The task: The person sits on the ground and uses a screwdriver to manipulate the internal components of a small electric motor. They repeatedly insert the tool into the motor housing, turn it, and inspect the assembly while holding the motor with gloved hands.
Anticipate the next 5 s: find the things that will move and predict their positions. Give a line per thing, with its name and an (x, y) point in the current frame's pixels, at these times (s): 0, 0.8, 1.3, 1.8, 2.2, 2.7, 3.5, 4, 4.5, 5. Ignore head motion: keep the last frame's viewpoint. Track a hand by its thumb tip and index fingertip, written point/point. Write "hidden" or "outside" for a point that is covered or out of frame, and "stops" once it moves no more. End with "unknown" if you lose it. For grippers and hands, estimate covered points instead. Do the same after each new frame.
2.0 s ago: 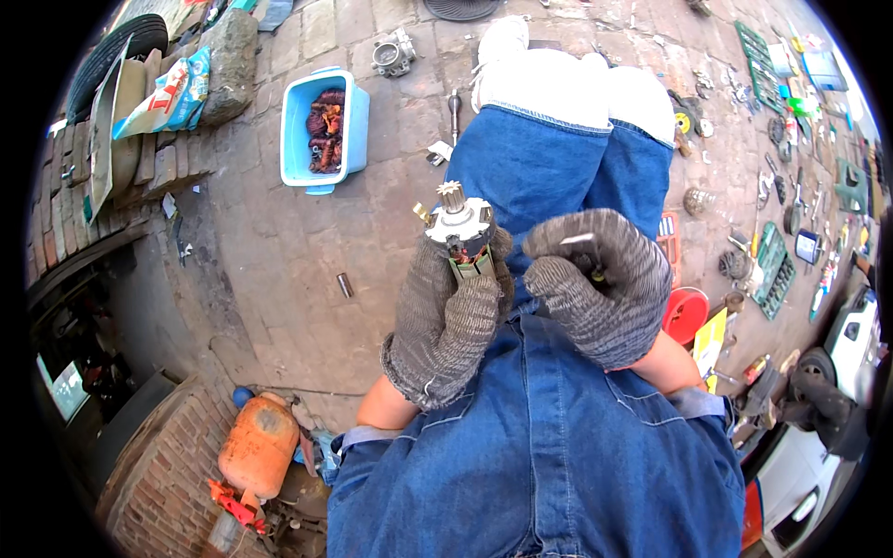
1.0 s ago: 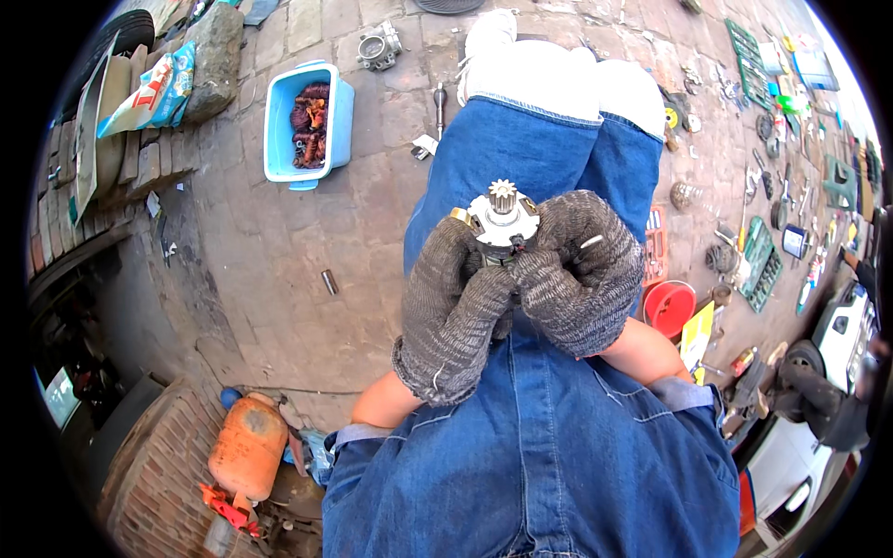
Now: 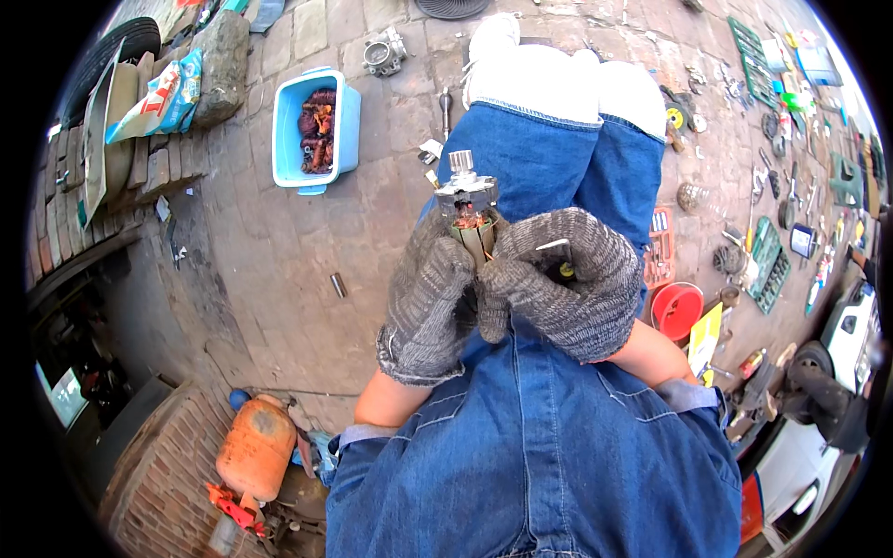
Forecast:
small electric motor armature with gear: (469, 209) (476, 221) (461, 225) (435, 238) (412, 243) (387, 247) (355, 233) (349, 230) (360, 192) (354, 169)
black and yellow screwdriver with bent tip: (564, 262) (565, 241) (580, 248) (599, 298) (532, 229) (488, 228) (422, 228) (433, 220) (409, 224) hidden
left hand: (458, 249)/(472, 203) (474, 256)/(493, 214) (501, 269)/(469, 208) (474, 272)/(447, 195) (480, 274)/(419, 204) (434, 245)/(386, 201) (390, 252)/(349, 183) (348, 231)/(370, 190) (359, 190)/(387, 153) (363, 190)/(361, 157)
right hand: (495, 289)/(507, 247) (538, 273)/(527, 245) (519, 273)/(517, 239) (567, 248)/(552, 226) (482, 288)/(495, 212) (455, 306)/(452, 297) (393, 269)/(396, 252) (394, 253)/(406, 259) (404, 223)/(402, 198) (402, 169)/(393, 167)

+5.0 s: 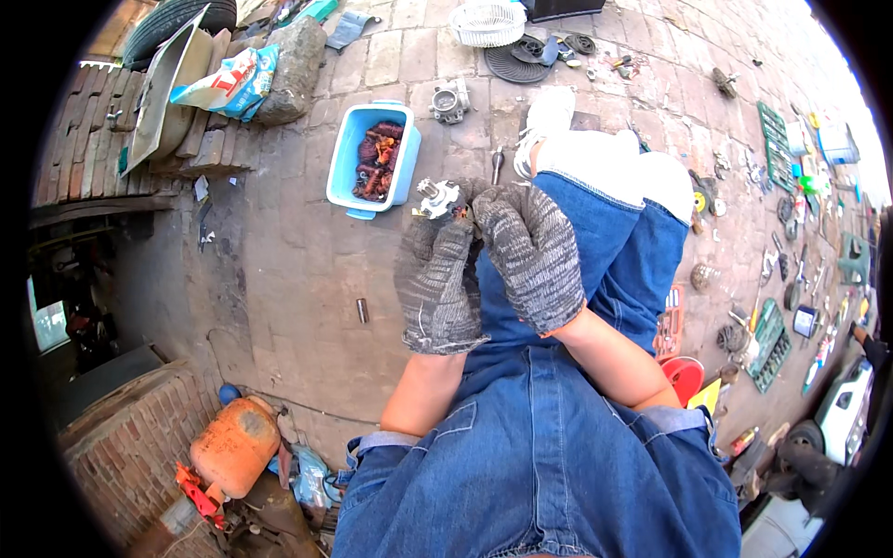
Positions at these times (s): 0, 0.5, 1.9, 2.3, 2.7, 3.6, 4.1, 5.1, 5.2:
small electric motor armature with gear: (446, 204) (460, 206) (458, 239) (541, 229) (559, 237) (551, 245) (541, 236) (585, 231) (587, 233)
black and yellow screwdriver with bent tip: hidden hidden hidden (579, 296) (584, 302) (578, 321) (562, 320) (568, 312) (567, 309)
left hand: (451, 223)/(451, 196) (451, 219)/(465, 185) (430, 244)/(478, 212) (503, 253)/(486, 209) (549, 282)/(541, 261) (527, 251)/(527, 244) (527, 258)/(522, 236) (533, 265)/(526, 240) (540, 267)/(530, 241)
right hand: (489, 214)/(479, 211) (526, 234)/(519, 224) (522, 266)/(508, 262) (550, 247)/(528, 251) (576, 232)/(554, 255) (550, 219)/(544, 258) (554, 217)/(537, 246) (580, 245)/(561, 233) (573, 249)/(566, 226)

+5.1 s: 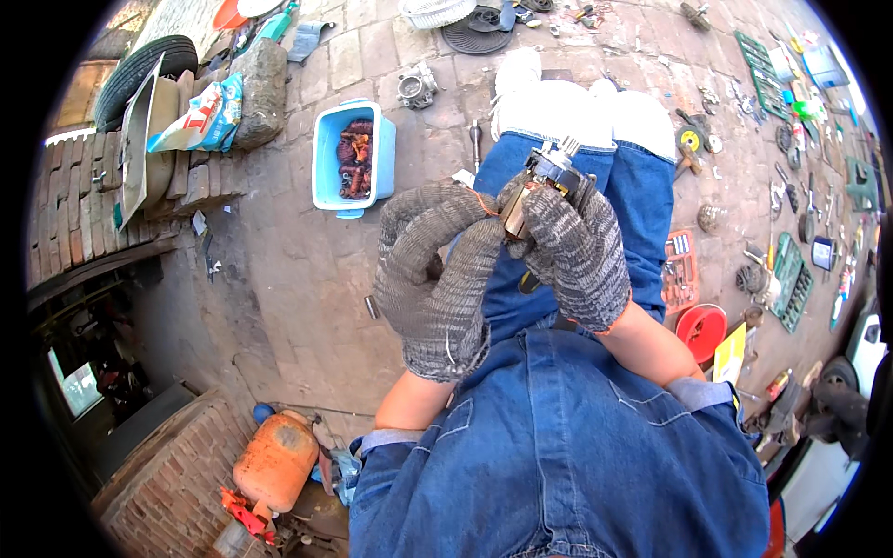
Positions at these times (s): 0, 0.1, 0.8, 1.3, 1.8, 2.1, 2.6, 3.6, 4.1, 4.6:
small electric motor armature with gear: (537, 184) (540, 186) (515, 181) (513, 173) (479, 205) (479, 210) (441, 206) (414, 216) (461, 235) (471, 230)
black and yellow screwdriver with bent tip: (534, 275) (534, 272) (519, 276) (518, 277) (531, 221) (544, 233) (554, 236) (576, 245) (588, 236) (586, 241)
left hand: (487, 231)/(474, 207) (494, 231)/(477, 207) (470, 213)/(463, 186) (508, 243)/(499, 222) (433, 204)/(452, 183) (469, 230)/(466, 183) (424, 217)/(432, 173) (387, 229)/(408, 187) (432, 245)/(465, 182) (446, 249)/(473, 180)
right hand: (531, 200)/(514, 192) (525, 206)/(518, 183) (528, 204)/(507, 192) (528, 167)/(506, 168) (470, 226)/(463, 218) (479, 232)/(472, 231) (481, 274)/(478, 266) (545, 229)/(538, 225) (534, 220)/(530, 215) (535, 230)/(533, 237)

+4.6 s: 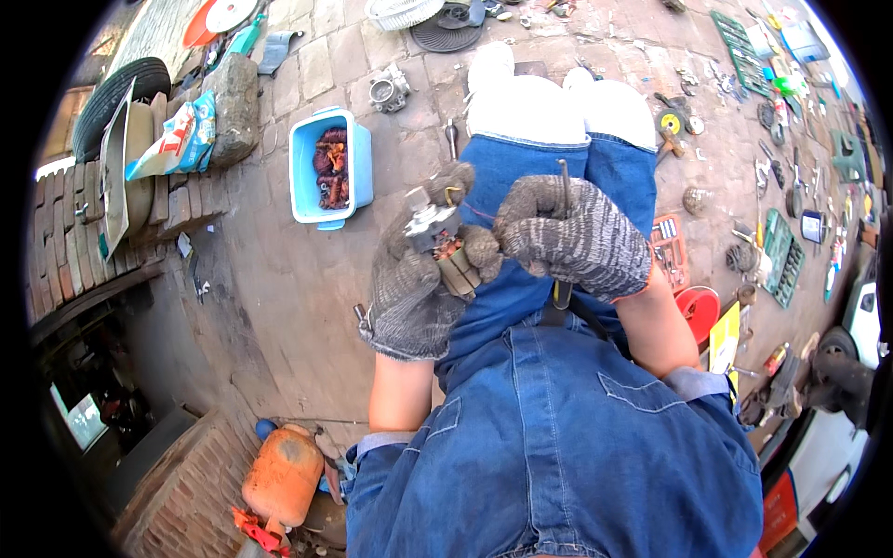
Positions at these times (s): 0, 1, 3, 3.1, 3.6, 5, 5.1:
small electric motor armature with gear: (444, 244) (398, 86) (473, 78) (481, 108) (501, 167) (503, 176) (506, 179)
black and yellow screwdriver with bent tip: (564, 244) (640, 77) (606, 130) (634, 121) (614, 220) (600, 219) (603, 219)
left hand: (417, 269)/(443, 190) (380, 92)/(397, 63) (437, 78)/(469, 68) (451, 108)/(473, 97) (494, 168)/(497, 144) (479, 168)/(486, 157) (479, 171)/(487, 159)
right hand: (510, 237)/(509, 244) (598, 51)/(595, 51) (592, 76)/(575, 91) (569, 151)/(566, 130) (542, 225)/(546, 206) (534, 228)/(544, 212) (540, 234)/(548, 216)

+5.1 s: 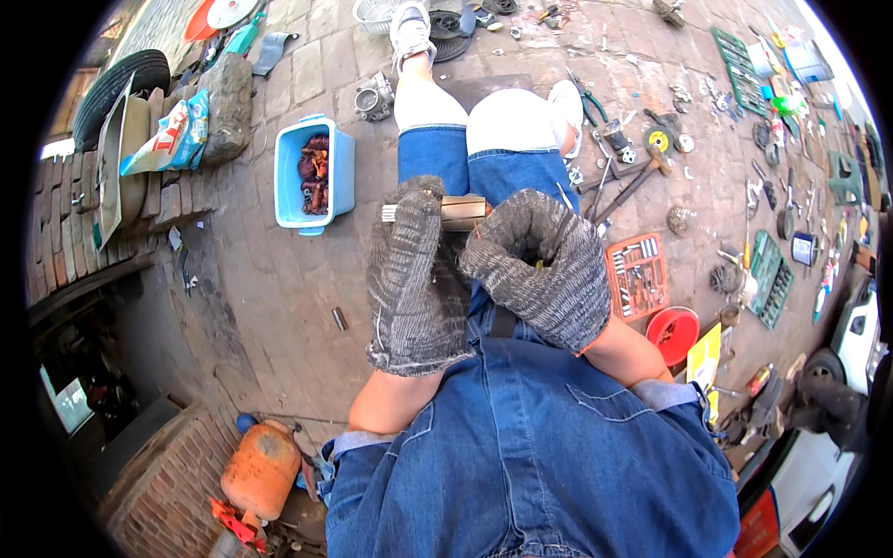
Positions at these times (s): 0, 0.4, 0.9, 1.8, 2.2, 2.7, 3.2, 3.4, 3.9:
small electric motor armature with gear: (446, 212) (448, 219) (439, 224) (453, 291) (394, 260) (417, 280) (440, 268) (420, 245) (429, 256)
black and yellow screwdriver with bent tip: (543, 255) (549, 250) (544, 285) (565, 314) (628, 303) (543, 303) (543, 287) (541, 301) (588, 285)
left hand: (416, 206)/(432, 189) (413, 214)/(433, 193) (464, 245)/(416, 166) (501, 296)/(367, 192) (417, 274)/(326, 174) (458, 286)/(360, 184) (476, 278)/(392, 173) (435, 269)/(383, 166) (431, 281)/(398, 174)
right hand: (476, 268)/(486, 250) (477, 269)/(489, 254) (476, 296)/(492, 279) (496, 302)/(494, 268) (533, 323)/(542, 258) (460, 313)/(468, 275) (479, 298)/(490, 258) (487, 304)/(497, 258) (498, 298)/(510, 248)

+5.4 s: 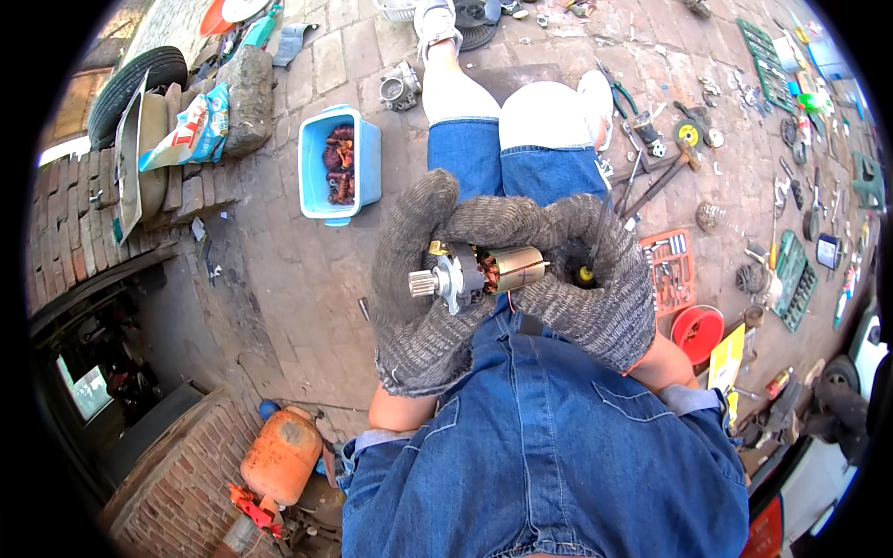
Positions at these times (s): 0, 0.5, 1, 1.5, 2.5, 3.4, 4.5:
small electric motor armature with gear: (480, 273) (492, 293) (490, 307) (474, 315) (449, 263) (466, 242) (458, 229)
black and yellow screwdriver with bent tip: (589, 265) (607, 279) (591, 291) (588, 292) hidden (550, 272) (574, 288)
left hand: (501, 291)/(432, 187) (545, 330)/(495, 194) (536, 376)/(512, 228) (520, 336)/(502, 184) (402, 240)/(482, 218) (425, 199)/(496, 209) (401, 221)/(461, 181)
right hand: (523, 297)/(536, 234) (528, 312)/(545, 255) (528, 316)/(538, 265) (519, 311)/(528, 260) (504, 302)/(482, 251) (492, 296)/(499, 274) (549, 276)/(555, 254)

